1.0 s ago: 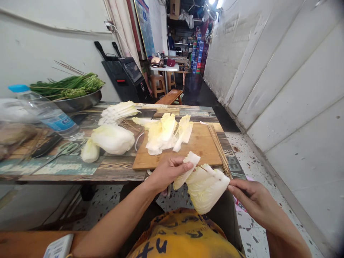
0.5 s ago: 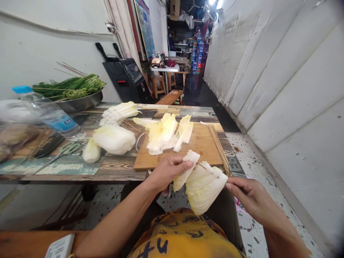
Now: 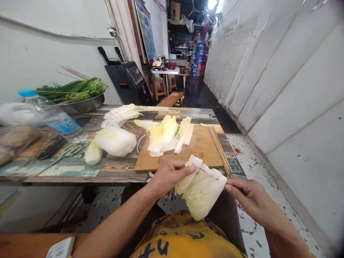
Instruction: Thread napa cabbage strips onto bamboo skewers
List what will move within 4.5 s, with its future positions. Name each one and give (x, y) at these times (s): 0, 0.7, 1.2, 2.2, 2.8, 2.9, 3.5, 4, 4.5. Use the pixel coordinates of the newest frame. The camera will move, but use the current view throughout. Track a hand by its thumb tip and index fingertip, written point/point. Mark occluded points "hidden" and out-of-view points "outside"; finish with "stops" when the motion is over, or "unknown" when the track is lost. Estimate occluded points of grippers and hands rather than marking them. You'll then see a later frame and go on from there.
bamboo skewer loaded with cabbage: (205, 191) (202, 185) (205, 189) (191, 175) (145, 133) (142, 127) (97, 95) (102, 110) (120, 112)
short napa cabbage strip: (189, 174) (187, 170) (186, 165) (183, 157) (146, 123) (144, 118) hidden hidden hidden
left hand: (198, 169)/(199, 174) (191, 165)/(191, 161) unknown
right hand: (224, 187)/(214, 188) (221, 181)/(216, 188) (222, 186)/(221, 196) (218, 174)/(212, 172) (185, 139)/(182, 137) (182, 134)/(180, 132) (123, 100)/(126, 100) (125, 105)/(127, 103) (216, 140)/(218, 139)

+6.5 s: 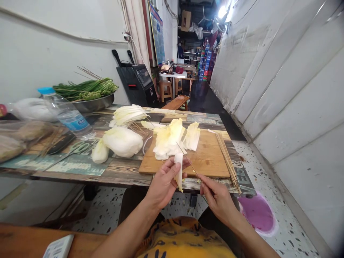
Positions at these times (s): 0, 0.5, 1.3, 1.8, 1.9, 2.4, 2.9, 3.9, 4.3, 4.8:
bamboo skewer: (192, 166) (196, 177) (203, 176) (203, 176) (203, 177) (205, 179) (204, 179) (220, 178) (232, 173) (237, 175)
narrow curved napa cabbage strip: (179, 171) (188, 173) (182, 174) (181, 174) (181, 174) (183, 175) (184, 175) (214, 178) (221, 178) (224, 184)
long napa cabbage strip: hidden hidden hidden hidden hidden hidden (189, 136) (189, 136) (190, 134) (190, 146)
left hand: (183, 163)/(182, 159) (194, 172)/(193, 170) (185, 164)/(186, 171) (185, 165)/(186, 171) (186, 166)/(186, 170) (188, 168)/(189, 174) (190, 171)/(192, 177) (210, 170)/(212, 178) (195, 149)/(198, 153) (176, 141)/(177, 135)
right hand: (203, 186)/(194, 176) (199, 185)/(192, 178) (216, 188)/(205, 177) (217, 188)/(206, 178) (218, 189)/(206, 178) (220, 191)/(208, 181) (217, 190)/(205, 182) (225, 182)/(219, 181) (238, 183)/(232, 182) (244, 189)/(237, 186)

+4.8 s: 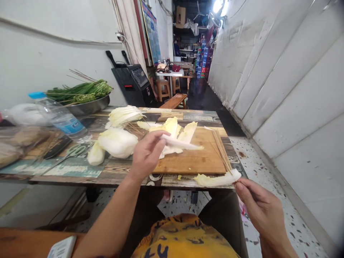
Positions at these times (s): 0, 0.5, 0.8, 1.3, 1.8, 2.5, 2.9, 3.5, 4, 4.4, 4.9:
bamboo skewer: (231, 171) (201, 175) (199, 175) (201, 176) (203, 179) (203, 180) (201, 179) (202, 178) (200, 176) (198, 181) (195, 173)
narrow curved napa cabbage strip: (218, 180) (204, 188) (204, 187) (206, 188) (209, 192) (212, 198) (210, 196) (210, 196) (208, 195) (201, 195) (200, 187)
long napa cabbage strip: (181, 144) (176, 182) (178, 180) (174, 182) (170, 180) (171, 182) (173, 182) (175, 181) (176, 182) (183, 189) (191, 183)
left hand: (167, 139)/(169, 133) (173, 155)/(175, 155) (174, 158)/(174, 161) (175, 163)/(178, 161) (176, 168)/(177, 168) (181, 173)/(181, 174) (183, 173)/(183, 175) (182, 172)/(185, 175) (182, 172)/(185, 177) (189, 176)/(191, 183) (197, 176)/(196, 184)
right hand: (237, 184)/(231, 182) (217, 187)/(208, 184) (216, 186)/(208, 184) (219, 189)/(211, 185) (221, 191)/(213, 188) (225, 193)/(214, 190) (221, 189)/(213, 191) (222, 189)/(213, 188) (219, 187)/(210, 187) (214, 185)/(204, 183) (211, 182)/(202, 181)

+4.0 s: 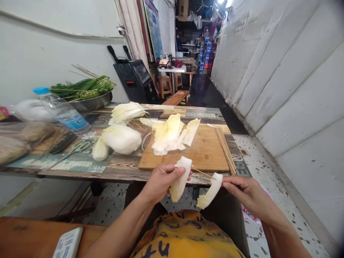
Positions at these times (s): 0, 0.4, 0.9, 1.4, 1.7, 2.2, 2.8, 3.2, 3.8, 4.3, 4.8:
bamboo skewer: (204, 173) (202, 178) (198, 170) (230, 161) (233, 164) (235, 167) (236, 167) (216, 168) (211, 169) stops
narrow curved napa cabbage strip: (212, 192) (204, 191) (204, 184) (223, 173) (225, 175) (226, 177) (226, 179) (210, 185) (213, 185) stops
long napa cabbage strip: (180, 178) (187, 185) (194, 180) (218, 161) (220, 164) (222, 166) (222, 166) (205, 174) stops
wide napa cabbage strip: (189, 133) (189, 133) (189, 133) (189, 133) (189, 133) (194, 129) (197, 141) (187, 160) (180, 163) (178, 163) (178, 172)
left hand: (186, 168)/(189, 174) (192, 173)/(195, 180) (201, 173)/(200, 181) (185, 146)/(190, 146) (191, 142)/(191, 145) (200, 143)/(200, 144) (183, 131)/(169, 108) (183, 142)/(183, 138) (182, 143)/(181, 143) (183, 145)/(183, 144) (183, 156)/(185, 149)
right hand: (223, 184)/(214, 184) (218, 182)/(207, 180) (215, 179)/(205, 178) (240, 173)/(232, 171) (241, 176)/(233, 172) (243, 179)/(236, 174) (244, 182)/(236, 175) (226, 180)/(217, 176) stops

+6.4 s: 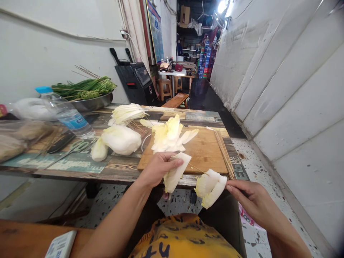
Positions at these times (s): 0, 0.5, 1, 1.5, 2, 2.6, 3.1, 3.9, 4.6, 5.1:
bamboo skewer: (209, 176) (207, 172) (218, 174) (211, 176) (209, 175) (207, 175) (199, 172) (216, 167) (234, 168) (227, 165)
narrow curved napa cabbage strip: (216, 193) (211, 190) (221, 190) (217, 194) (217, 194) (215, 196) (204, 191) (215, 188) (228, 186) (223, 183)
long napa cabbage strip: (207, 182) (203, 180) (214, 179) (208, 183) (208, 183) (206, 186) (196, 183) (210, 177) (222, 176) (218, 172)
wide napa cabbage strip: (176, 171) (177, 171) (170, 174) (174, 177) (174, 175) (175, 176) (183, 179) (197, 167) (214, 163) (210, 161)
small napa cabbage strip: hidden hidden hidden hidden hidden hidden (177, 141) (177, 141) (178, 132) (180, 140)
left hand: (185, 161)/(184, 162) (184, 163)/(185, 162) (180, 161)/(179, 163) (181, 162)/(179, 167) (182, 164)/(181, 166) (183, 168)/(183, 170) (192, 173)/(192, 174) (180, 154)/(183, 152) (182, 141)/(184, 145) (180, 139)/(182, 135)
right hand: (226, 187)/(216, 185) (224, 183)/(214, 181) (235, 188)/(226, 184) (231, 189)/(220, 184) (230, 190)/(220, 187) (228, 189)/(216, 185) (215, 183)/(204, 181) (230, 185)/(222, 180) (246, 186)/(237, 180) (238, 182)/(230, 177)

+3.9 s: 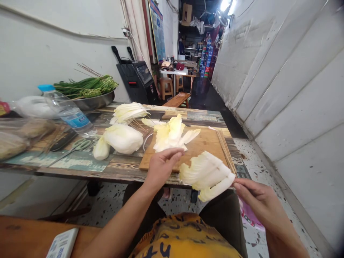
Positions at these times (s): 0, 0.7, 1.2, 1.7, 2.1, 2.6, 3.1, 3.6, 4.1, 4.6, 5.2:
bamboo skewer: (219, 168) (237, 169) (231, 165) (223, 164) (219, 170) (213, 170) (211, 172) (208, 172) stops
narrow curved napa cabbage strip: (218, 188) (231, 187) (226, 184) (220, 184) (216, 190) (213, 190) (213, 192) (211, 192) stops
long napa cabbage strip: (212, 178) (225, 177) (221, 173) (215, 174) (211, 179) (207, 180) (206, 182) (205, 182) stops
wide napa cabbage strip: (200, 167) (216, 163) (212, 161) (206, 163) (199, 170) (195, 172) (194, 174) (193, 174) (192, 176) stops
small napa cabbage strip: (180, 140) (181, 132) (183, 140) (190, 151) (187, 154) (166, 141) (181, 166) (180, 166) (178, 165) (179, 167) (179, 168)
left hand: (183, 154)/(185, 151) (184, 141)/(186, 145) (183, 139)/(184, 135) (192, 155)/(195, 153) (188, 153)/(191, 153) (170, 140)/(172, 139) (185, 158)/(186, 163) (184, 157)/(185, 165) (184, 157)/(184, 163) (184, 158)/(185, 163) (184, 160)/(185, 164)
right hand: (234, 186)/(225, 181) (249, 188)/(240, 181) (242, 184)/(233, 178) (235, 182)/(226, 178) (230, 185)/(221, 183) (227, 186)/(218, 184) (226, 187)/(217, 186) (224, 188)/(215, 186) stops

